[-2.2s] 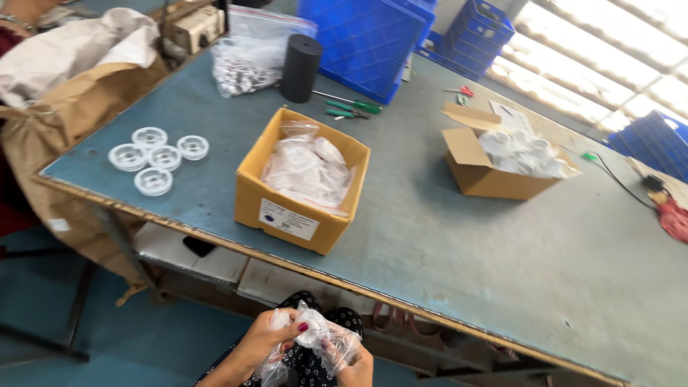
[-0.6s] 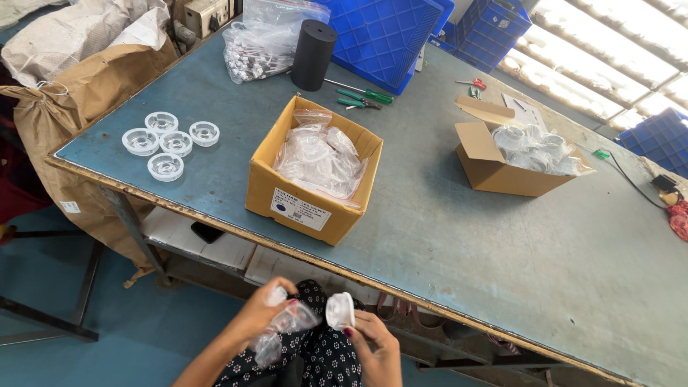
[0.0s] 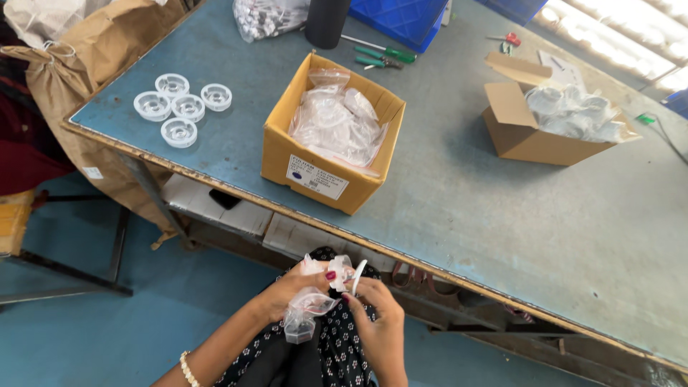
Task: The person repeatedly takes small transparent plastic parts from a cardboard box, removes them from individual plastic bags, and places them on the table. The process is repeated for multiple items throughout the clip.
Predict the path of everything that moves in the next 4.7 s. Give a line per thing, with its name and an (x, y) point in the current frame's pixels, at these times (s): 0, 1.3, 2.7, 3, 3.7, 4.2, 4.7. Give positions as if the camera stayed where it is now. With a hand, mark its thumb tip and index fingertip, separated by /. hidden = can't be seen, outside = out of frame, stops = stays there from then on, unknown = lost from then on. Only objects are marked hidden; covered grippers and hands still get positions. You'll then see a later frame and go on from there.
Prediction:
round clear plastic part with ring: (345, 274) (341, 281) (347, 299) (349, 299) (350, 301) (349, 305) (346, 307)
bunch of crumpled empty plastic bags: (305, 304) (300, 314) (305, 321) (307, 322) (309, 327) (302, 323) (312, 322)
left hand: (331, 275)/(340, 274) (324, 282)/(344, 281) (323, 304)/(360, 281) (325, 306)/(361, 282) (326, 313)/(363, 287) (324, 313)/(363, 286) (342, 306)/(344, 293)
right hand: (350, 300)/(348, 287) (368, 301)/(370, 291) (373, 294)/(372, 299) (372, 289)/(368, 293) (373, 296)/(370, 300) (371, 300)/(362, 292) (357, 314)/(360, 305)

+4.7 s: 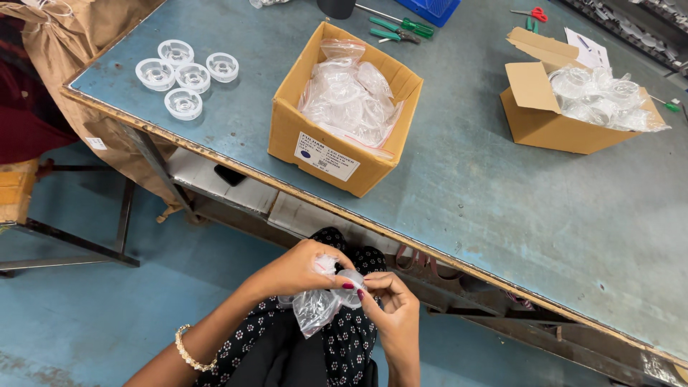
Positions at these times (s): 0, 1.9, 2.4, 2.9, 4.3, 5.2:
round clear plastic part with ring: (350, 288) hidden hidden (365, 219) (338, 242) (236, 107)
bunch of crumpled empty plastic bags: (316, 302) hidden hidden (338, 235) (308, 282) (251, 146)

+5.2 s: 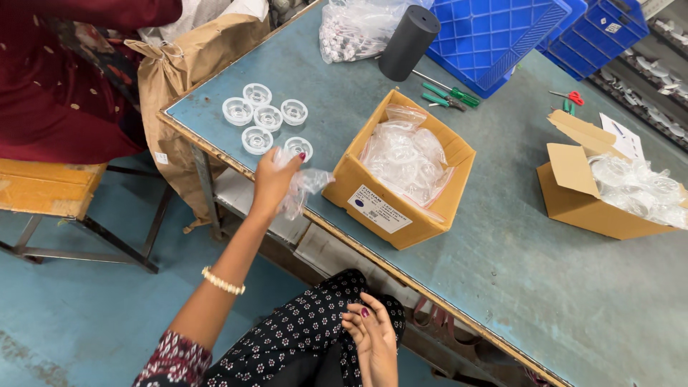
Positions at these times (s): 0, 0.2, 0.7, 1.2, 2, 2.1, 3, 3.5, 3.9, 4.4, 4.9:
bunch of crumpled empty plastic bags: (300, 185) (315, 239) (353, 306) (363, 296) (380, 310) (377, 308) (382, 310) (396, 311) (385, 343) (372, 324) (377, 324)
left hand: (303, 150)/(287, 143) (316, 207)/(319, 199) (360, 277)/(372, 282) (367, 266)/(388, 268) (367, 301)/(381, 259) (371, 297)/(381, 259) (372, 307)/(377, 295) (362, 292)/(372, 279) (349, 274)/(353, 259) (354, 291)/(355, 294) (353, 311)/(352, 307)
right hand: (367, 309)/(362, 293) (361, 311)/(381, 279) (372, 313)/(376, 296) (365, 308)/(373, 277) (398, 308)/(396, 298) (386, 310)/(387, 295) (391, 312)/(396, 298) (417, 307)/(417, 304) (384, 339)/(389, 320) (376, 331)/(372, 314) (380, 334)/(377, 312)

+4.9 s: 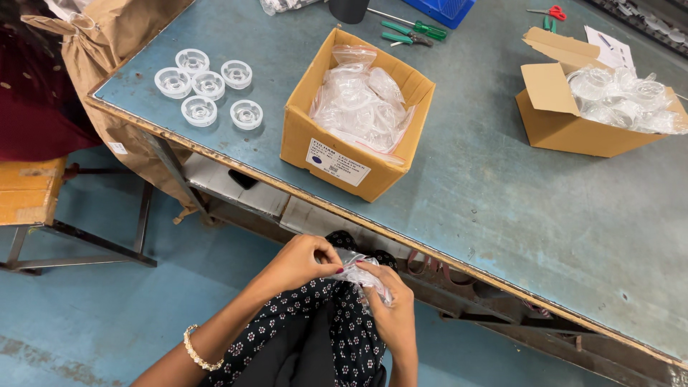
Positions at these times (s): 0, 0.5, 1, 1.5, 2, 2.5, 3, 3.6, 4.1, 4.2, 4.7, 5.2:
bunch of crumpled empty plastic bags: (362, 276) (354, 279) (339, 295) (349, 289) (353, 287) (358, 282) (359, 280) (352, 279) (353, 274) (352, 275) (350, 283) (348, 290)
left hand: (338, 268)/(336, 265) (342, 281)/(337, 277) (350, 280)/(345, 277) (343, 283)/(337, 265) (346, 278)/(340, 259) (343, 284)/(343, 282) (349, 282)/(347, 284) (344, 267)/(335, 249) (341, 266)/(336, 257) (343, 265)/(338, 260) (347, 274)/(342, 269) (346, 283)/(342, 279)
right hand: (365, 285)/(359, 265) (354, 294)/(351, 264) (354, 297)/(350, 280) (355, 291)/(347, 277) (350, 288)/(350, 272) (361, 285)/(360, 269) (358, 290)/(356, 273) (356, 292)/(352, 278) (357, 289)/(352, 276) (353, 284)/(350, 269) (358, 291)/(348, 266) (349, 292)/(353, 281)

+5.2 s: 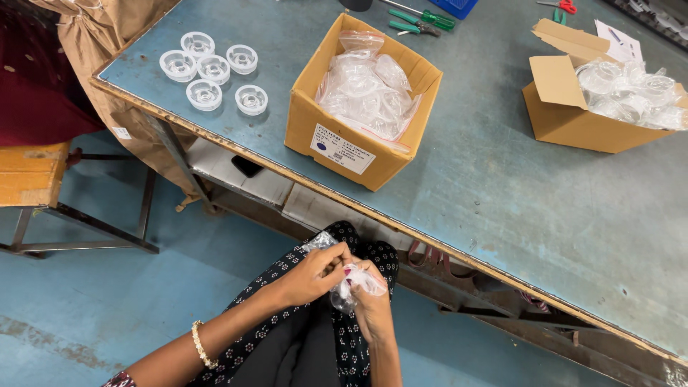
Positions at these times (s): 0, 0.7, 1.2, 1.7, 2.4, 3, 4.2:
bunch of crumpled empty plastic bags: (349, 279) (348, 281) (336, 274) (334, 276) (340, 285) (338, 261) (343, 263)
left hand: (348, 272)/(344, 268) (347, 271)/(346, 268) (336, 246)/(333, 249) (343, 259)/(341, 259) (344, 264)/(345, 262) (336, 250)/(333, 248) (343, 273)/(340, 273)
right hand: (351, 281)/(354, 271) (344, 262)/(349, 258) (365, 261)/(339, 244) (337, 266)/(342, 247) (343, 260)/(339, 252) (339, 272)/(348, 254) (343, 262)/(353, 249)

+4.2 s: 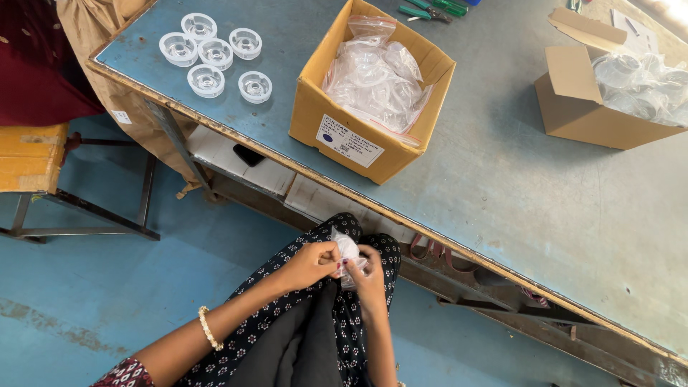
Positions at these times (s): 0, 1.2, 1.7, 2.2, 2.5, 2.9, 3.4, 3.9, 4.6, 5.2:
bunch of crumpled empty plastic bags: (346, 256) (347, 257) (366, 262) (349, 246) (344, 236) (336, 105) (350, 81) (347, 88) (337, 84) (337, 84)
small zip bag holding a clear plastic part: hidden hidden hidden hidden hidden hidden hidden (424, 36) (399, 233) (361, 247)
left hand: (345, 265)/(342, 265) (343, 259)/(350, 253) (357, 278)/(349, 278) (346, 260)/(340, 244) (331, 242)/(317, 240) (323, 111)/(320, 108) (370, 92)/(358, 99) (362, 64)/(367, 62) (376, 233)/(381, 233) (369, 250)/(359, 254)
right hand: (346, 255)/(356, 242) (342, 256)/(349, 253) (363, 256)/(374, 261) (356, 256)/(366, 244) (340, 253)/(344, 246) (335, 226)/(338, 229) (441, 108)/(444, 103) (417, 32)/(440, 12) (402, 224)/(390, 204) (363, 242)/(363, 239)

